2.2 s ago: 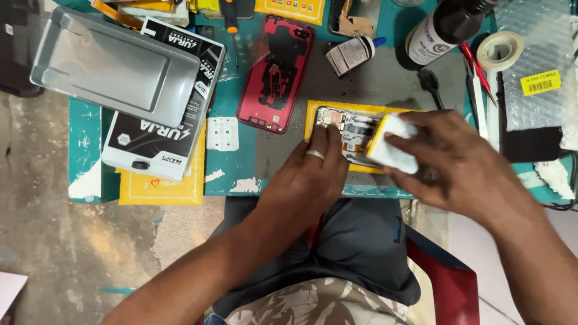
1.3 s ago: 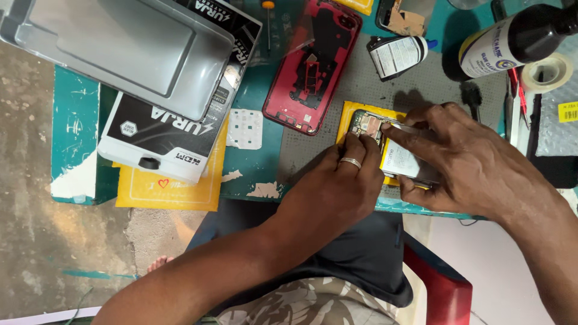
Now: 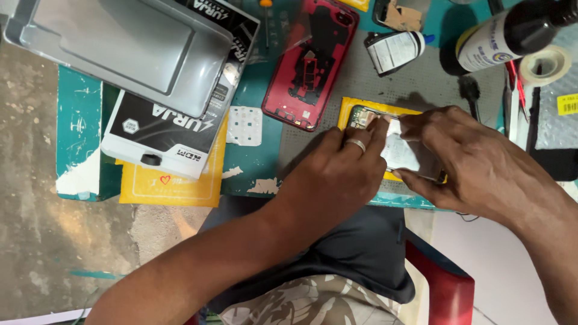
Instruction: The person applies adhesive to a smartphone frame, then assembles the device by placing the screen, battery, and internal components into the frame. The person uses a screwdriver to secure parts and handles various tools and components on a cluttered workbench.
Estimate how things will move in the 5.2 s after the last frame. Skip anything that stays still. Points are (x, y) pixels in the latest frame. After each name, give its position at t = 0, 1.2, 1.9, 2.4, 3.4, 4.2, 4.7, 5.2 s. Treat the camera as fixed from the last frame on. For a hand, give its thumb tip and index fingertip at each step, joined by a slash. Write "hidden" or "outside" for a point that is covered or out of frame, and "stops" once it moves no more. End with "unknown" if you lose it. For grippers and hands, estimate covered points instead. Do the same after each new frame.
white phone battery with yellow edges: (406, 150) (402, 141) (410, 145) (410, 141) (411, 131) (406, 130) (411, 131) (404, 130)
left hand: (364, 166)/(364, 144) (359, 163)/(360, 151) (360, 168)/(369, 156) (363, 165)/(382, 149) (357, 180)/(360, 149) stops
right hand: (406, 178)/(420, 137) (419, 188)/(391, 159) (426, 187)/(411, 155) (448, 179)/(452, 118) (395, 179)/(384, 150) (383, 168)/(374, 153) (382, 168)/(375, 155) (378, 169)/(378, 159)

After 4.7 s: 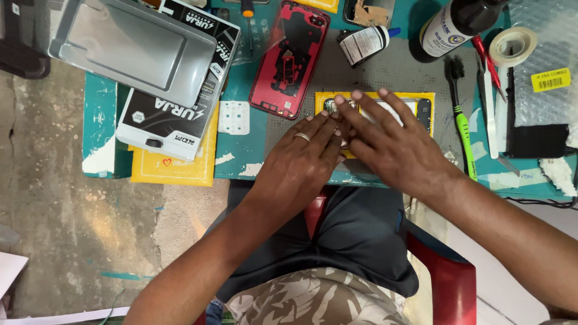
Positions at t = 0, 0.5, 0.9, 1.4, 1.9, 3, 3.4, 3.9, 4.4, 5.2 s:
white phone battery with yellow edges: (387, 116) (381, 115) (371, 113) (382, 120) stops
black motherboard cover: (287, 70) (287, 70) (287, 70) (287, 70) (287, 70) (302, 40) (325, 107) (390, 110) (351, 112) (343, 117)
left hand: (336, 156)/(334, 131) (334, 156)/(334, 129) (333, 154)/(333, 127) (372, 141)/(366, 132) (300, 79)/(285, 59) (272, 58)/(270, 56) (341, 101)/(339, 91) (366, 98)/(373, 84) (323, 131)/(326, 74) (328, 148)/(335, 107)
right hand: (362, 150)/(355, 138) (361, 152)/(358, 142) (375, 132)/(364, 122) (408, 150)/(400, 131) (439, 118)/(446, 115) (457, 128)/(465, 128) (469, 124)/(452, 98) (401, 136)/(400, 115) (359, 143)/(355, 94) (352, 147)/(352, 90)

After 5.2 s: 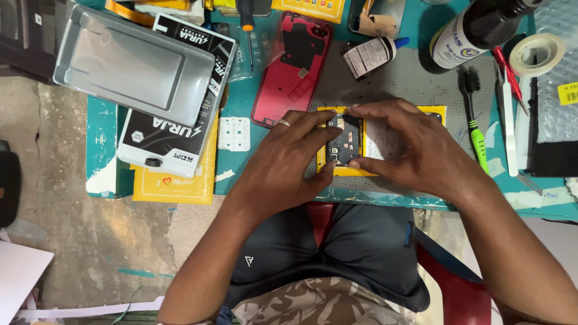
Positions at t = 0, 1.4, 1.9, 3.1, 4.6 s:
left hand: (328, 170)/(336, 128) (323, 154)/(330, 131) (330, 161)/(321, 143) (340, 161)/(345, 98) (332, 156)/(319, 80)
right hand: (354, 169)/(354, 111) (363, 159)/(355, 122) (358, 158)/(353, 115) (366, 161)/(364, 127) (525, 88)/(556, 74)

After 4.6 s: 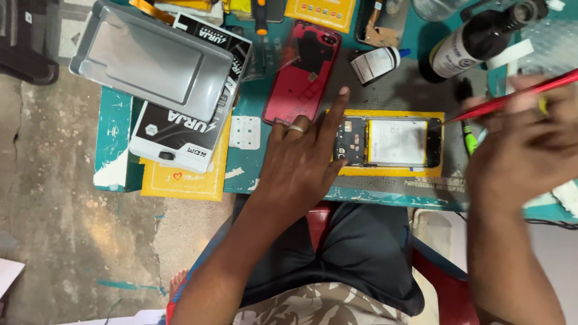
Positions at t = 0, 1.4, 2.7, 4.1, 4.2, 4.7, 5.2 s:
red precision screwdriver: (510, 99) (362, 129) (356, 126) (481, 146) (484, 148) (462, 215) (441, 233)
left hand: (343, 162)/(339, 89) (342, 151)/(334, 80) (341, 163)/(321, 68) (282, 76)/(291, 69) (290, 70)/(292, 66) (348, 223)/(331, 196) (361, 235)/(342, 203)
right hand: (518, 104)/(542, 93) (354, 149)/(366, 126) (354, 148)/(366, 129) (485, 152)/(530, 149) (489, 152)/(533, 150) (472, 217)/(528, 216) (449, 235)/(499, 243)

